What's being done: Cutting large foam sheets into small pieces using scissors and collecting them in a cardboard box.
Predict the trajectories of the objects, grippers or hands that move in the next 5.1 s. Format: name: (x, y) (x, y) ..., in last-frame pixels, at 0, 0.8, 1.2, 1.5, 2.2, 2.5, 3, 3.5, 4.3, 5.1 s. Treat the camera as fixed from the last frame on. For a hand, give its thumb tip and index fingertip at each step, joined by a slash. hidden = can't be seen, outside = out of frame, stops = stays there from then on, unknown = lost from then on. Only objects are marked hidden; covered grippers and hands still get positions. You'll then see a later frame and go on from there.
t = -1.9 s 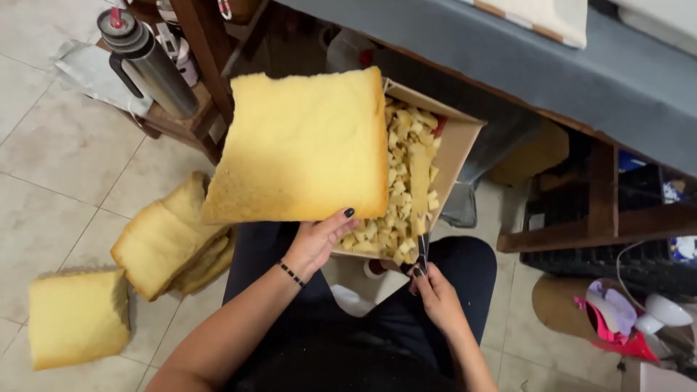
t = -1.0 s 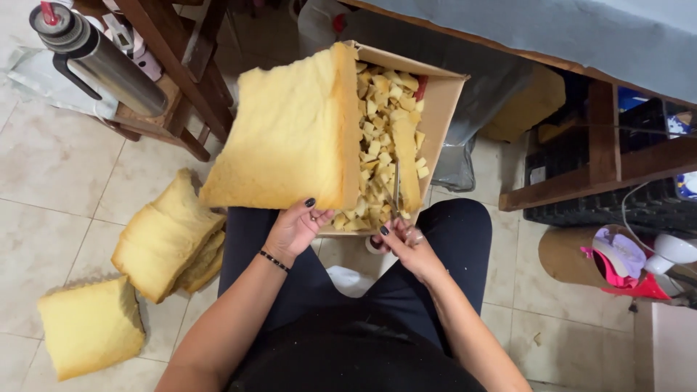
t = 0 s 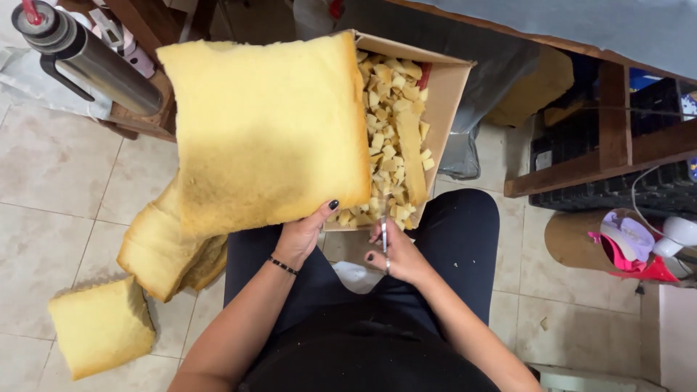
large yellow foam sheet: (270, 133) (270, 145) (274, 146) (261, 154) (278, 159) (283, 155) (278, 147) (287, 144) (287, 153) (287, 162)
metal scissors: (384, 226) (372, 217) (374, 225) (374, 218) (377, 215) (376, 212) (376, 224) (371, 212) (377, 196) (379, 175)
left hand: (333, 206)/(320, 178) (343, 211)/(329, 184) (341, 218)/(326, 190) (343, 218)/(332, 195) (340, 227)/(329, 201) (348, 218)/(341, 196) (338, 219)/(338, 204) (335, 210)/(332, 195) (336, 227)/(334, 206) (332, 238)/(335, 222)
right hand: (364, 257)/(376, 235) (353, 243)/(370, 241) (354, 250)/(371, 242) (353, 244)/(373, 239) (357, 239)/(375, 232) (355, 237)/(375, 231) (351, 248)/(371, 235) (355, 243)/(372, 242) (354, 229)/(373, 229) (364, 224)/(373, 182)

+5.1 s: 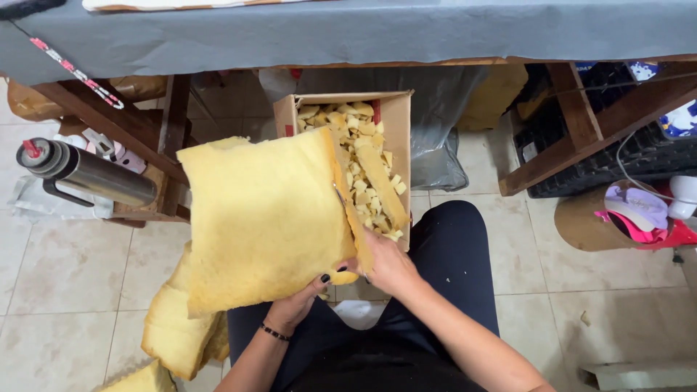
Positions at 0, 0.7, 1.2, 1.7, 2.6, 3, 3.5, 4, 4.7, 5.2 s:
large yellow foam sheet: (267, 220) (262, 218) (235, 263) (224, 269) (220, 277) (222, 281) (224, 273) (261, 241) (235, 224) (92, 254)
metal scissors: (346, 212) (328, 222) (343, 245) (334, 240) (324, 217) (316, 215) (317, 205) (333, 165) (342, 198) (417, 221)
orange-edged foam strip: hidden (341, 223) (349, 240) (344, 236) (353, 240) (346, 257) (346, 259) (365, 232) (391, 207) (380, 207)
left hand: (324, 280)/(325, 265) (270, 282)/(253, 240) (296, 234)/(298, 205) (279, 230)/(286, 204) (275, 229)/(294, 188) (301, 228)/(266, 223) (318, 221)/(277, 214) (329, 176)/(321, 183) (313, 181)/(299, 180) (73, 221)/(35, 213)
right hand: (342, 262)/(344, 220) (338, 283)/(355, 258) (342, 301)/(352, 237) (333, 278)/(356, 255) (330, 274)/(358, 244) (329, 249)/(346, 240) (318, 258)/(347, 233) (330, 230)/(348, 214) (362, 196)/(356, 230) (416, 237)/(415, 252)

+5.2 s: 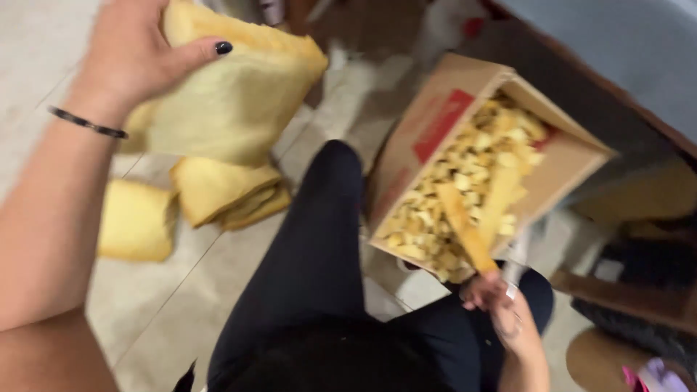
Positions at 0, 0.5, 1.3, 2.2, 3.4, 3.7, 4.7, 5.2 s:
large yellow foam sheet: (223, 93) (228, 163) (235, 179) stops
metal scissors: (512, 285) (525, 275) (494, 252) (454, 295) (467, 294) (461, 283) (459, 281) (453, 275)
orange-edged foam strip: (466, 231) (466, 233) (452, 222) (485, 199) (480, 219) (479, 221) (468, 252) (467, 254)
left hand: (223, 44)/(196, 8) (182, 186)/(180, 189) (448, 249)/(449, 249) (462, 251)/(465, 232) (459, 253)/(468, 208) (457, 255)/(467, 208) (460, 251)/(463, 225) (465, 238)/(463, 214)
right hand: (507, 303)/(479, 303) (482, 291)/(483, 291) (471, 271)/(490, 267) (421, 320)/(434, 300) (421, 325)/(437, 283) (423, 312)/(439, 298) (422, 313)/(437, 300) (421, 305)/(438, 311)

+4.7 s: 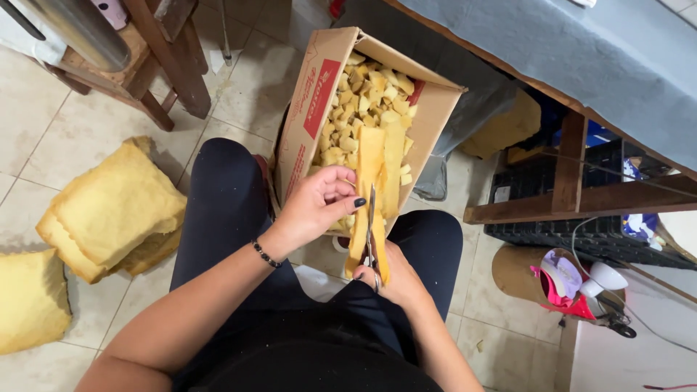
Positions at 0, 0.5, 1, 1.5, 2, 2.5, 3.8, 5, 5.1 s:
metal scissors: (370, 231) (369, 230) (369, 228) (367, 219) (357, 209) (358, 237) (404, 182) (360, 201) (364, 205)
orange-edged foam strip: (368, 201) (366, 203) (366, 237) (361, 238) (359, 243) (354, 237) (316, 199) (297, 176) (297, 175)
left hand: (360, 203)/(358, 179) (360, 189)/(353, 168) (359, 197)/(357, 188) (358, 185)/(357, 184) (379, 197)/(386, 186) (356, 158)/(361, 187) (341, 215)/(353, 182) (331, 177)/(344, 162) (329, 176)/(342, 158)
right hand: (345, 271)/(359, 255) (348, 267)/(366, 267) (336, 271)/(356, 257) (345, 261)/(359, 253) (337, 248)/(354, 250) (341, 273)/(349, 262) (366, 195)/(377, 190) (350, 225)/(355, 232) (358, 224)/(354, 232)

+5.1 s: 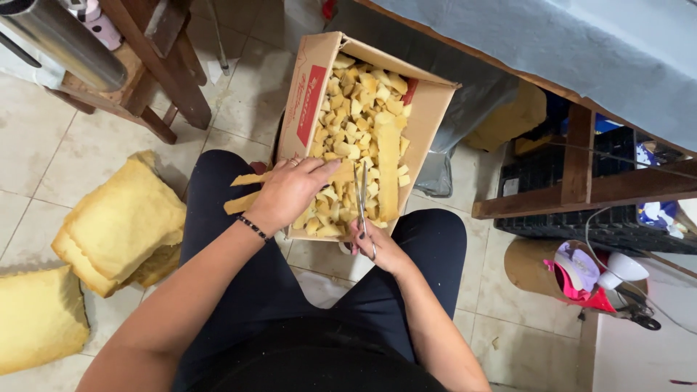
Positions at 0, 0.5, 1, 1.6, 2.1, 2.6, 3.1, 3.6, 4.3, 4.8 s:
metal scissors: (363, 209) (358, 207) (355, 218) (355, 208) (356, 218) (356, 209) (354, 219) (356, 207) (352, 218) (354, 210)
orange-edged foam strip: (292, 183) (290, 190) (290, 188) (294, 193) (336, 182) (336, 190) (334, 177) (333, 187) (328, 177) (333, 190)
left hand: (325, 183)/(337, 163) (339, 194)/(350, 178) (336, 188)/(338, 174) (330, 194)/(331, 186) (334, 189)/(340, 175) (338, 200)/(346, 176) (326, 187)/(335, 166) (326, 198)/(333, 176) (321, 185)/(328, 167) (333, 200)/(341, 178)
right hand: (357, 229)/(354, 237) (345, 233)/(353, 237) (348, 240)/(346, 242) (345, 231)/(350, 239) (348, 241)/(345, 239) (344, 232)/(350, 238) (346, 241)/(344, 241) (344, 232)/(351, 238) (344, 245)/(345, 244) (342, 234)/(349, 238)

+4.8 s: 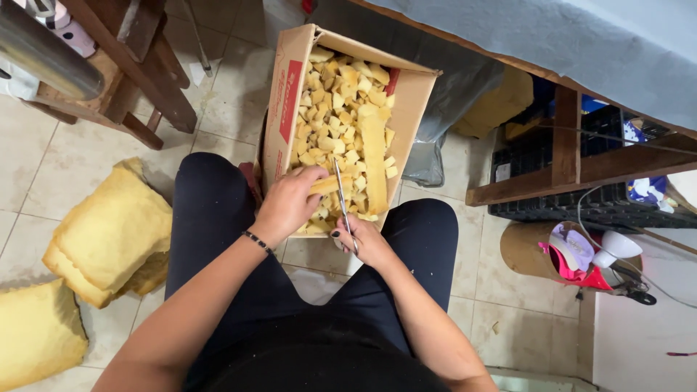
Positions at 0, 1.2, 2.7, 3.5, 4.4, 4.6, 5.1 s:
metal scissors: (343, 205) (340, 206) (334, 215) (384, 186) (406, 191) (400, 194) (389, 207)
pale yellow foam strip: (374, 161) (374, 161) (374, 161) (376, 152) (408, 162) (400, 167) (384, 173)
left hand: (320, 196)/(327, 174) (318, 190)/(320, 181) (322, 196)/(315, 181) (345, 202)/(355, 175) unknown
right hand: (332, 230)/(340, 234) (329, 230)/(339, 235) (325, 244)/(332, 241) (366, 201)/(383, 186) (382, 195)/(388, 205) (375, 198)/(382, 207) (366, 210)/(374, 222)

